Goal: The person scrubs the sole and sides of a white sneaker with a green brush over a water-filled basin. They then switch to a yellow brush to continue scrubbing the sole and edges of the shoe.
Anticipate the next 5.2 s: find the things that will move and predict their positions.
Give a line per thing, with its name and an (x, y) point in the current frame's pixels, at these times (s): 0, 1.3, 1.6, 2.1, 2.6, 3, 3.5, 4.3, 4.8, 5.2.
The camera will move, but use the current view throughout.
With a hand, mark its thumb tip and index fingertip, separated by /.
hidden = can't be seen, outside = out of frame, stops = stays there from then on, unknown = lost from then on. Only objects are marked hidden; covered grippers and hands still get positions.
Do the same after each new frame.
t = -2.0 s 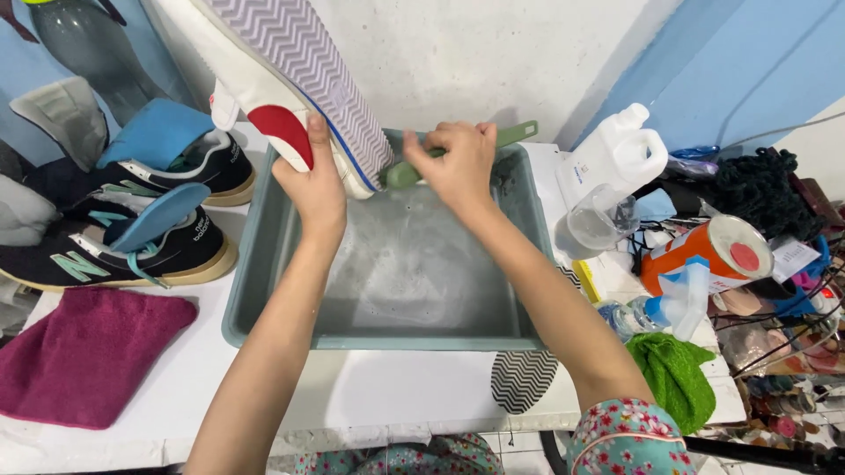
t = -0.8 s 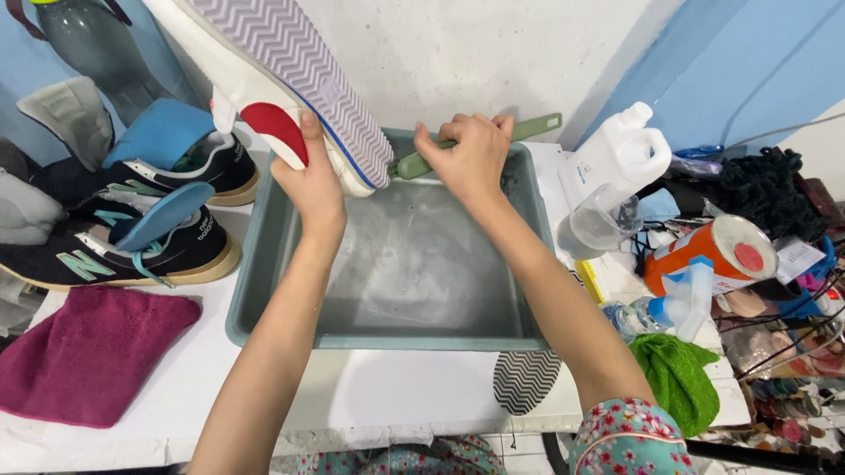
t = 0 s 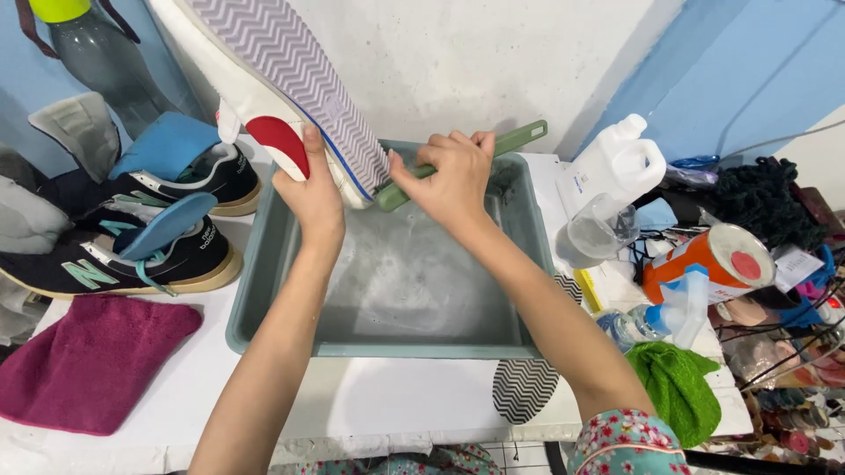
white sneaker with red swoosh: (275, 82) (271, 85) (271, 83) (267, 87) (271, 84) (256, 87) (265, 93) (276, 97) (326, 99) (338, 95)
green scrub brush: (459, 165) (461, 160) (453, 164) (462, 158) (463, 157) (470, 152) (454, 162) (460, 163) (466, 156) (488, 139)
left hand: (312, 133)/(322, 157) (314, 130)/(327, 158) (315, 133)/(326, 159) (305, 117)/(321, 139) (311, 116)/(318, 137) (280, 95)/(290, 128) (287, 108)/(307, 125) (289, 108)/(307, 129) (317, 101)/(327, 127) (327, 105)/(336, 125)
right hand: (391, 155)/(420, 180) (402, 147)/(427, 170) (392, 150)/(413, 179) (406, 146)/(428, 171) (401, 148)/(423, 174) (408, 144)/(431, 165) (402, 148)/(422, 177) (407, 146)/(425, 173) (404, 156)/(436, 180) (425, 133)/(453, 161)

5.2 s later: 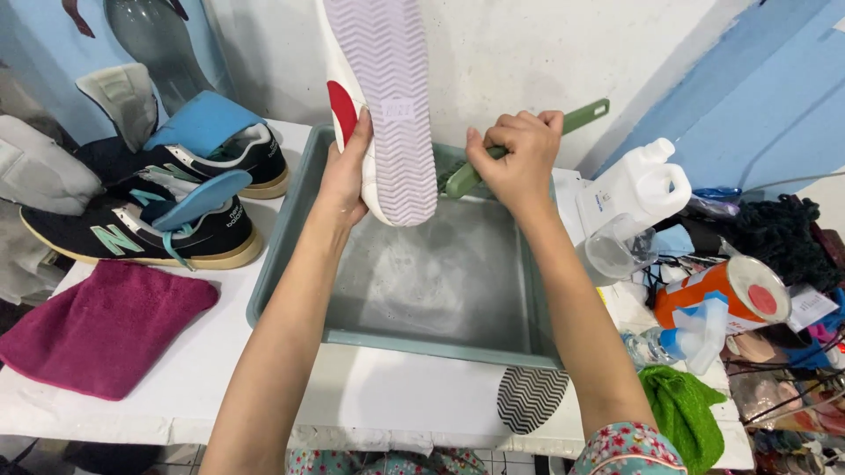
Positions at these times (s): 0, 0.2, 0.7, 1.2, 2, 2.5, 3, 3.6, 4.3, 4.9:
white sneaker with red swoosh: (383, 90) (394, 93) (390, 91) (417, 108) (406, 98) (405, 96) (361, 73) (333, 85) (343, 97) (348, 99)
green scrub brush: (523, 148) (533, 147) (507, 153) (505, 166) (505, 137) (513, 136) (503, 167) (478, 214) (463, 208) (461, 206)
left hand: (373, 98)/(373, 119) (388, 99)/(380, 123) (383, 100)/(379, 125) (419, 121)/(403, 146) (415, 115)/(398, 141) (408, 117)/(392, 141) (364, 82)/(361, 103) (319, 91)/(324, 84) (332, 94)/(336, 95) (337, 98)/(347, 106)
right hand: (463, 136)/(486, 166) (467, 142)/(495, 170) (434, 164)/(465, 185) (433, 182)/(466, 199) (448, 140)/(472, 164) (462, 127)/(482, 158) (451, 142)/(477, 181) (458, 221)/(450, 206) (447, 215)/(434, 194) (449, 215)/(436, 198)

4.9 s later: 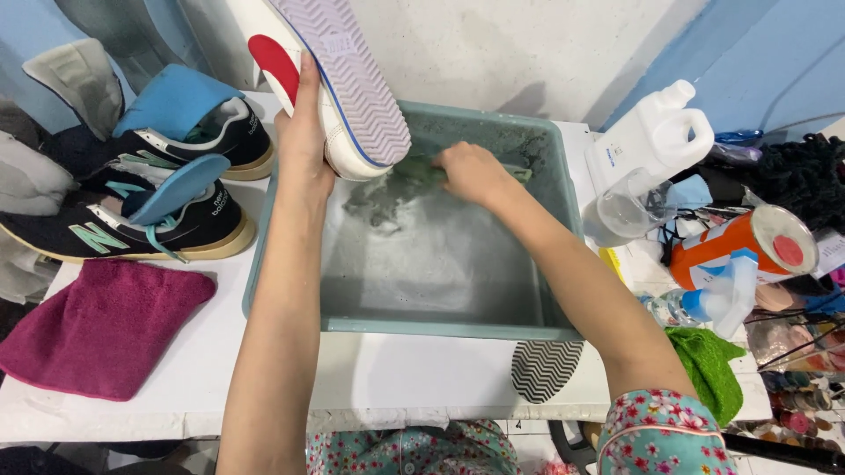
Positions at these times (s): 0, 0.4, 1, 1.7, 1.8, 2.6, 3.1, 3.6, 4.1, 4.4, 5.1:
white sneaker with red swoosh: (325, 59) (319, 61) (320, 60) (332, 54) (344, 54) (383, 56) (398, 52) (428, 58) (442, 59) (450, 67) (426, 59)
green scrub brush: (462, 172) (472, 146) (479, 130) (506, 104) (511, 102) (475, 131) (497, 133) (524, 104) (493, 115) (507, 104) (495, 156)
left hand: (310, 59)/(326, 68) (304, 61)/(316, 67) (299, 54)/(318, 57) (316, 60)/(327, 75) (335, 66)/(345, 79) (380, 90)/(358, 113) (395, 96)/(377, 122) (428, 104)/(404, 129) (432, 119)/(410, 149) (436, 125)/(415, 159) (420, 112)/(401, 147)
right hand: (450, 182)/(434, 164) (455, 161)/(435, 144) (454, 147)/(440, 123) (492, 65)/(531, 106) (497, 58)/(531, 108) (424, 117)/(459, 137) (443, 111)/(478, 135) (493, 65)/(505, 111) (434, 106)/(463, 133) (446, 92)/(477, 121) (429, 153)/(464, 173)

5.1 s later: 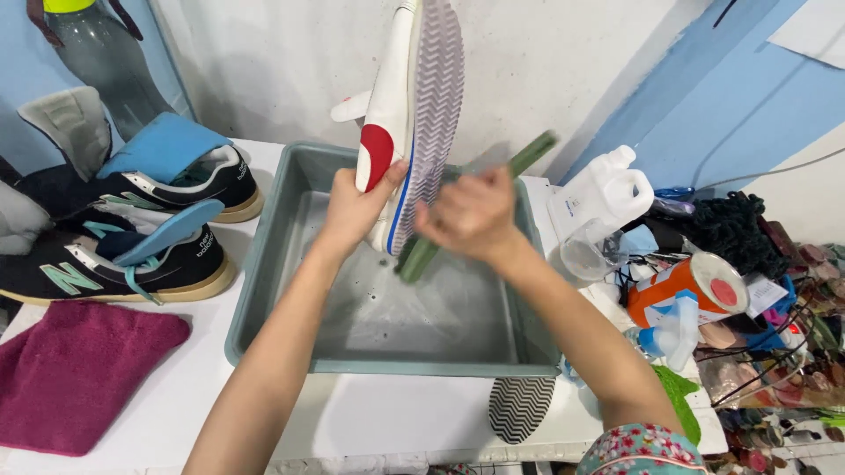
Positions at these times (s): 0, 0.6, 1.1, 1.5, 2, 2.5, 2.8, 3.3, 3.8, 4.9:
white sneaker with red swoosh: (412, 121) (425, 126) (417, 125) (423, 129) (370, 100) (343, 100) (335, 91) (325, 86) (353, 100) (376, 106)
green scrub brush: (475, 206) (478, 193) (501, 169) (478, 191) (465, 204) (472, 194) (463, 208) (481, 190) (494, 178) (500, 180)
left hand: (406, 166)/(388, 195) (413, 179)/(392, 205) (409, 171)/(390, 199) (416, 176)/(393, 204) (387, 130)/(362, 154) (356, 140)/(339, 162) (366, 120)/(346, 150) (358, 112)/(340, 142) (366, 156)/(343, 174) (393, 146)/(365, 166)
right hand: (418, 202)/(448, 220) (417, 185)/(443, 209) (447, 144)/(470, 175) (426, 178)/(449, 203) (436, 165)/(453, 202) (460, 154)/(465, 194) (440, 167)/(452, 207) (476, 143)/(475, 191) (491, 133)/(485, 180) (496, 137)/(490, 179)

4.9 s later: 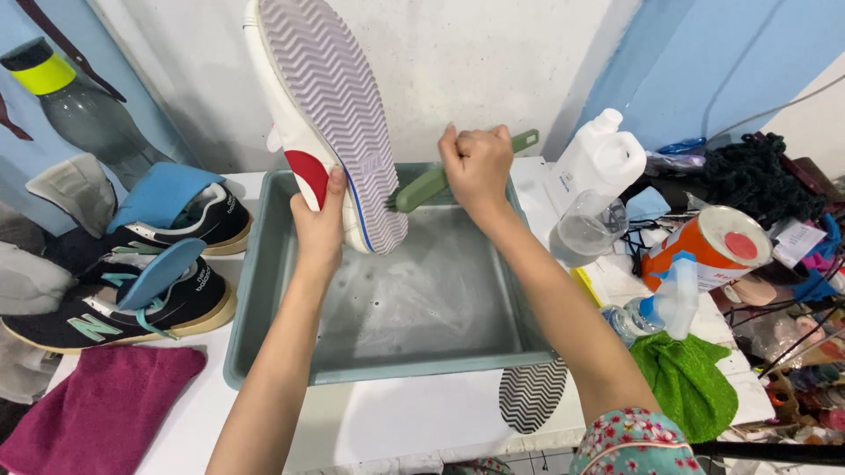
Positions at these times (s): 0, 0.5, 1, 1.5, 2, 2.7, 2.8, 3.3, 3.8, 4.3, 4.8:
white sneaker with red swoosh: (330, 121) (329, 119) (320, 119) (309, 119) (299, 122) (295, 123) (295, 122) (286, 119) (289, 122) (271, 119) (275, 123)
green scrub brush: (465, 172) (466, 170) (443, 189) (449, 186) (458, 173) (450, 180) (461, 170) (453, 177) (436, 199) (449, 183) (452, 182)
left hand: (350, 157)/(334, 181) (348, 158)/(334, 183) (338, 165)/(327, 188) (333, 158)/(324, 182) (329, 152)/(324, 178) (324, 163)/(317, 188) (324, 157)/(318, 181) (319, 150)/(313, 177) (314, 163)/(308, 189) (302, 140)/(297, 168) (301, 136)/(300, 162)
right hand: (452, 129)/(455, 172) (455, 128)/(453, 174) (428, 146)/(436, 189) (426, 146)/(442, 186) (450, 131)/(450, 176) (439, 137)/(444, 181) (454, 129)/(454, 173) (434, 137)/(441, 179) (408, 163)/(422, 202) (422, 148)/(437, 185) (432, 144)/(445, 182)

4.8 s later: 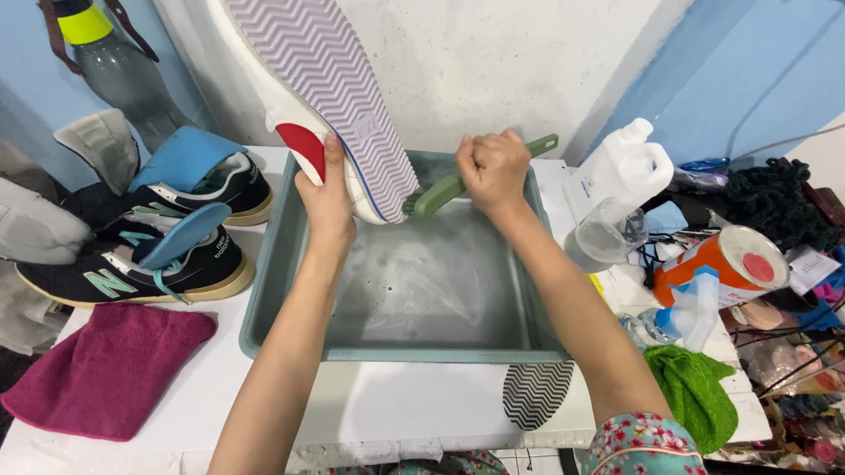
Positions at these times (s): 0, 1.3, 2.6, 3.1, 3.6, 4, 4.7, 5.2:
white sneaker with red swoosh: (317, 98) (311, 115) (306, 104) (282, 144) (305, 302) (309, 308) (328, 310) (329, 306)
green scrub brush: (482, 175) (482, 157) (464, 291) (530, 247) (463, 266) (469, 205) (458, 259) (488, 197)
left hand: (343, 113)/(334, 140) (284, 130)/(330, 116) (318, 127)/(331, 148) (329, 225)/(288, 193) (318, 325)/(280, 302) (315, 325)/(320, 284) (338, 318)/(333, 321) (331, 328)/(340, 310)
right hand: (467, 135)/(475, 175) (450, 154)/(475, 163) (467, 295)/(454, 276) (514, 260)/(509, 220) (401, 254)/(446, 271) (399, 207)/(433, 221) (382, 266)/(422, 275) (429, 194)/(446, 207)

